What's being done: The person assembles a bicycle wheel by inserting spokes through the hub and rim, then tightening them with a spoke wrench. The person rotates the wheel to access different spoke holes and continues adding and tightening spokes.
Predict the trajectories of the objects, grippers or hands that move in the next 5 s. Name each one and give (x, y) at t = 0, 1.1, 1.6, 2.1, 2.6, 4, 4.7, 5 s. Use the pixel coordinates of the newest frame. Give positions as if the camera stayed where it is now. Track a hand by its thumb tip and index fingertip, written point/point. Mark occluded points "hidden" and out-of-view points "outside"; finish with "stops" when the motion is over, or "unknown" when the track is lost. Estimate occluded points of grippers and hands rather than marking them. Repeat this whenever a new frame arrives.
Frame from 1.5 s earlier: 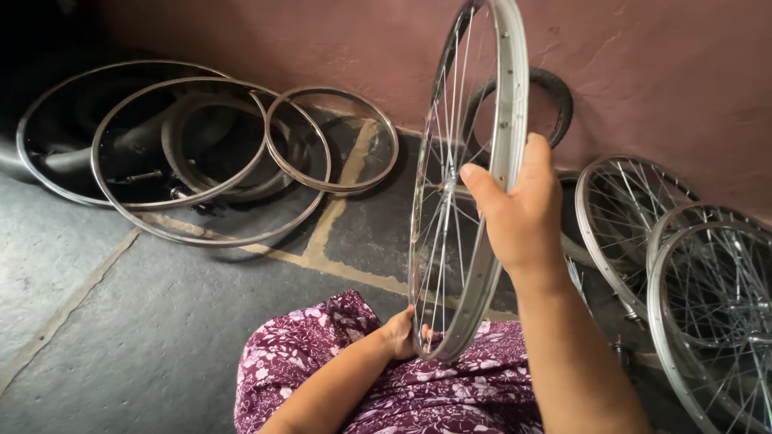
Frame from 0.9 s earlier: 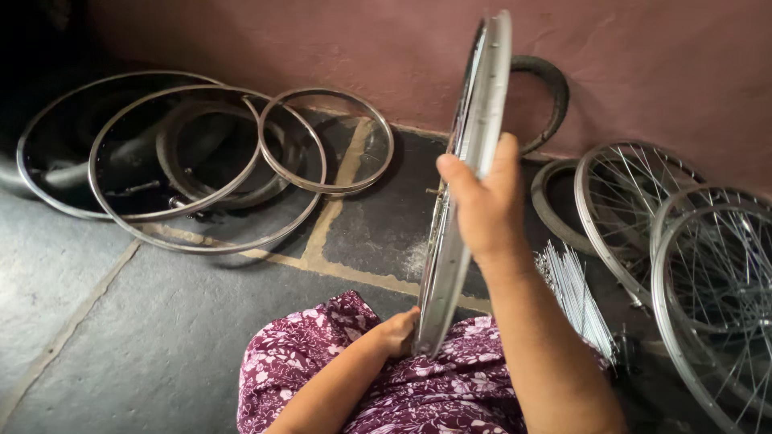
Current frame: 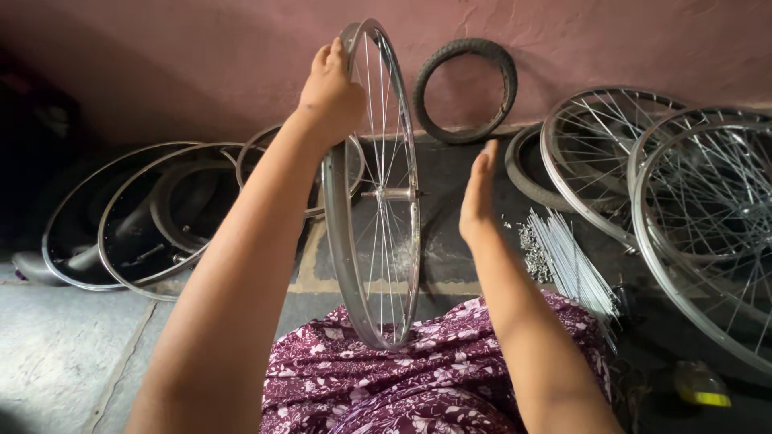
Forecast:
partly laced silver bicycle wheel: (374, 190) (368, 197) (366, 196) (371, 198) (360, 203) (304, 236) (353, 228) (334, 236)
thin steel spoke: hidden hidden hidden hidden (460, 189) (424, 234) (431, 231) (419, 238)
left hand: (348, 83)/(332, 28) (331, 113)/(320, 51) (331, 112)/(318, 51) (339, 122)/(322, 57) (322, 127)/(298, 65) (338, 255)/(343, 250) (361, 245)/(364, 241) (344, 249)/(348, 245)
right hand: (488, 139)/(497, 123) (575, 238)/(580, 253) (574, 272)/(586, 274) (596, 261)/(599, 264) (471, 171)/(478, 170) (395, 248)/(402, 242) (402, 243)/(405, 214) (401, 249)/(403, 221)

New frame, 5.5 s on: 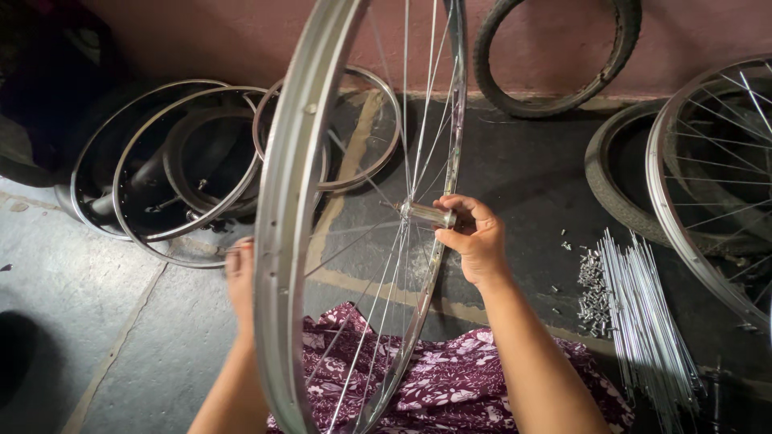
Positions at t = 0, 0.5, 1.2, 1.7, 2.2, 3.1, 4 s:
partly laced silver bicycle wheel: (372, 211) (343, 212) (346, 213) (350, 212) (349, 213) stops
thin steel spoke: (320, 234) (322, 228) (333, 213) (341, 212) (339, 214) (337, 211) (335, 208)
left hand: (251, 247)/(264, 246) (237, 241)/(248, 236) (260, 205)/(269, 204) (266, 202)/(277, 201) (262, 208)/(274, 206) (259, 204)/(270, 206) (263, 193)/(286, 199)

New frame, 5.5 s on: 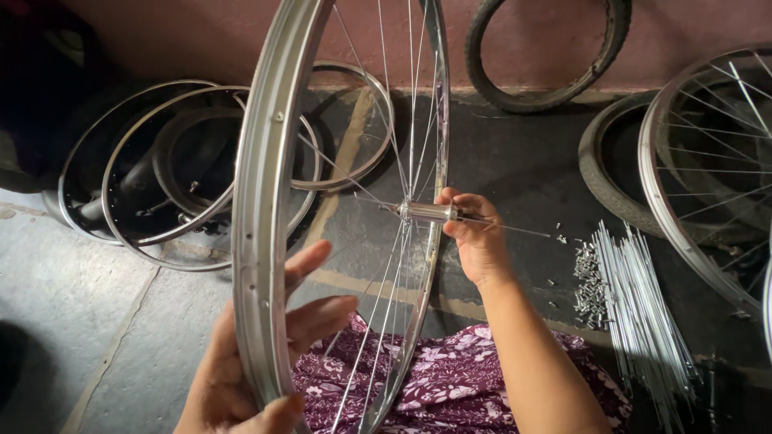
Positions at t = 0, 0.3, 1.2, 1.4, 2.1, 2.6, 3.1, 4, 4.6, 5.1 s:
partly laced silver bicycle wheel: (356, 210) (357, 210) (361, 209) (363, 209) (372, 214) (367, 208) (358, 172) (345, 169) (335, 176) (332, 180)
thin steel spoke: (464, 217) (531, 212) (443, 265) (441, 272) (436, 296) hidden hidden hidden hidden hidden
thin steel spoke: hidden hidden hidden hidden hidden hidden hidden hidden (635, 201) (521, 209)
left hand: (312, 380)/(282, 254) (293, 379)/(280, 246) (302, 347)/(297, 233) (310, 342)/(304, 235) (328, 325)/(322, 233) (308, 305)/(304, 232) (252, 230)/(239, 176) (222, 229)/(202, 163) (211, 242)/(185, 177) (191, 287)/(170, 207)
right hand: (446, 227)/(458, 201) (545, 195)/(538, 195) outside/(627, 427) outside outside (636, 287)/(647, 257) (646, 322)/(653, 323) (665, 312)/(669, 325) (637, 211)/(638, 194) (547, 208)/(530, 208)

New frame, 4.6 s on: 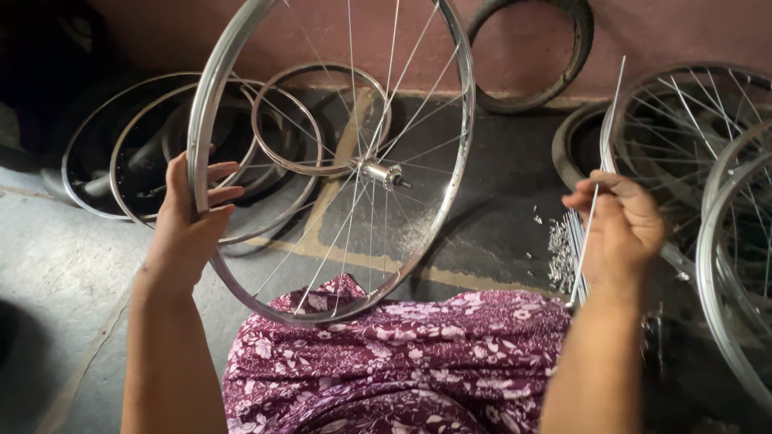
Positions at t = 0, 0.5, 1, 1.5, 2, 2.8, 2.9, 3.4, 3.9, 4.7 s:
partly laced silver bicycle wheel: (340, 157) (339, 159) (334, 167) stops
thin steel spoke: (597, 183) (502, 196) (496, 199) (492, 199) (489, 196) (483, 197) (483, 197) (469, 209) (473, 215) (482, 214)
left hand: (224, 211)/(206, 148) (207, 247)/(194, 171) (189, 253)/(169, 169) (187, 256)/(167, 171) (188, 251)/(172, 169) (183, 256)/(165, 171) stops
right hand: (599, 192)/(600, 177) (525, 194)/(511, 195) (499, 195)/(486, 198) (496, 195)/(482, 195) (498, 194)/(485, 194) (493, 196)/(482, 194) (492, 196)/(481, 194) (465, 205)/(457, 202) (472, 210)/(465, 209) (482, 211)/(471, 209)

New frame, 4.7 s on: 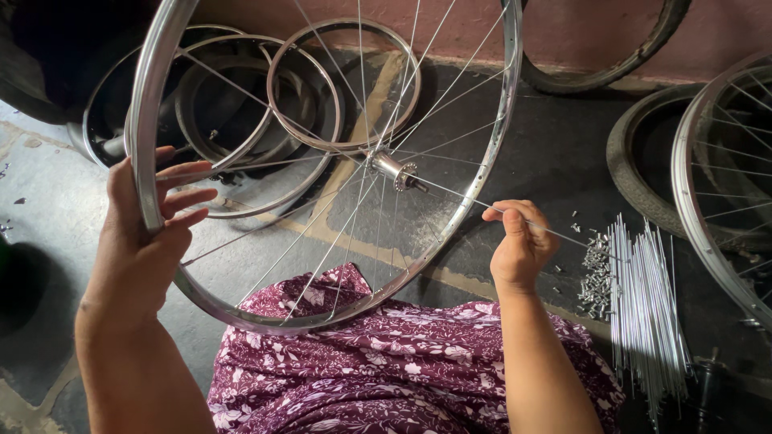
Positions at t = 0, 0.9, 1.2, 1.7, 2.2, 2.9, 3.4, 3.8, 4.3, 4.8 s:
partly laced silver bicycle wheel: (338, 148) (335, 149) (335, 149) (340, 147) (347, 147) (391, 161) (383, 164) (356, 159) (338, 165) (351, 167)
thin steel spoke: (509, 213) (518, 208) (511, 208) (468, 236) (479, 210) (466, 182) (450, 183) (447, 185) (372, 160) (345, 116)
left hand: (178, 238)/(159, 144) (177, 241)/(155, 151) (176, 240)/(156, 150) (180, 237)/(163, 146) (218, 263)/(191, 179) (323, 318)/(305, 287) (296, 297)/(295, 264) (366, 153)/(375, 146) (309, 119)/(311, 118) (313, 47)/(305, 51)
right hand: (510, 210)/(497, 206) (522, 205)/(511, 202) (517, 204)/(506, 202) (459, 220)/(457, 215) (476, 207)/(482, 207) (459, 176)/(463, 173) (435, 202)/(457, 185) (432, 204)/(453, 187) (426, 210)/(450, 183) (426, 212)/(440, 186)

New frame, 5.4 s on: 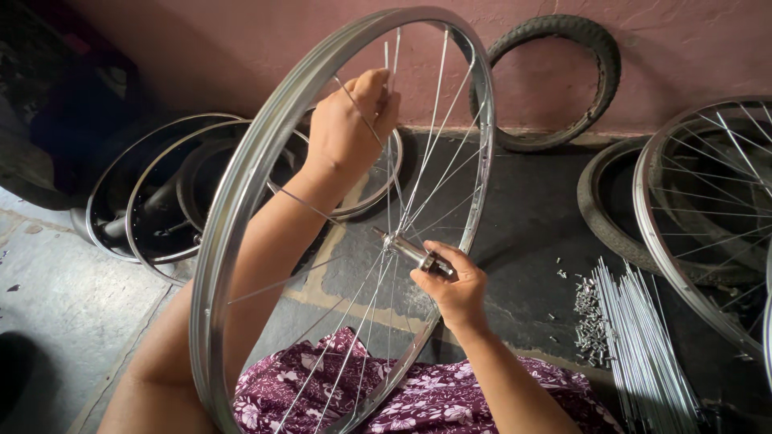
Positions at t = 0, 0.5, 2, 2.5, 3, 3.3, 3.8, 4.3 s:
partly laced silver bicycle wheel: (352, 231) (339, 233) (459, 183) (481, 177) (490, 178) (517, 181) (517, 178) (520, 174)
thin steel spoke: (390, 133) (376, 132) hidden (554, 222) (562, 199) (546, 187) (507, 198) (489, 202)
left hand: (395, 97)/(384, 79) (366, 102)/(381, 80) unknown
right hand: (414, 272)/(426, 245) (407, 275)/(415, 250) (454, 274)/(450, 265) (465, 263)/(469, 262) (473, 245)/(477, 250) (483, 237)/(481, 234) (488, 241)/(491, 231) (496, 246)/(492, 225)

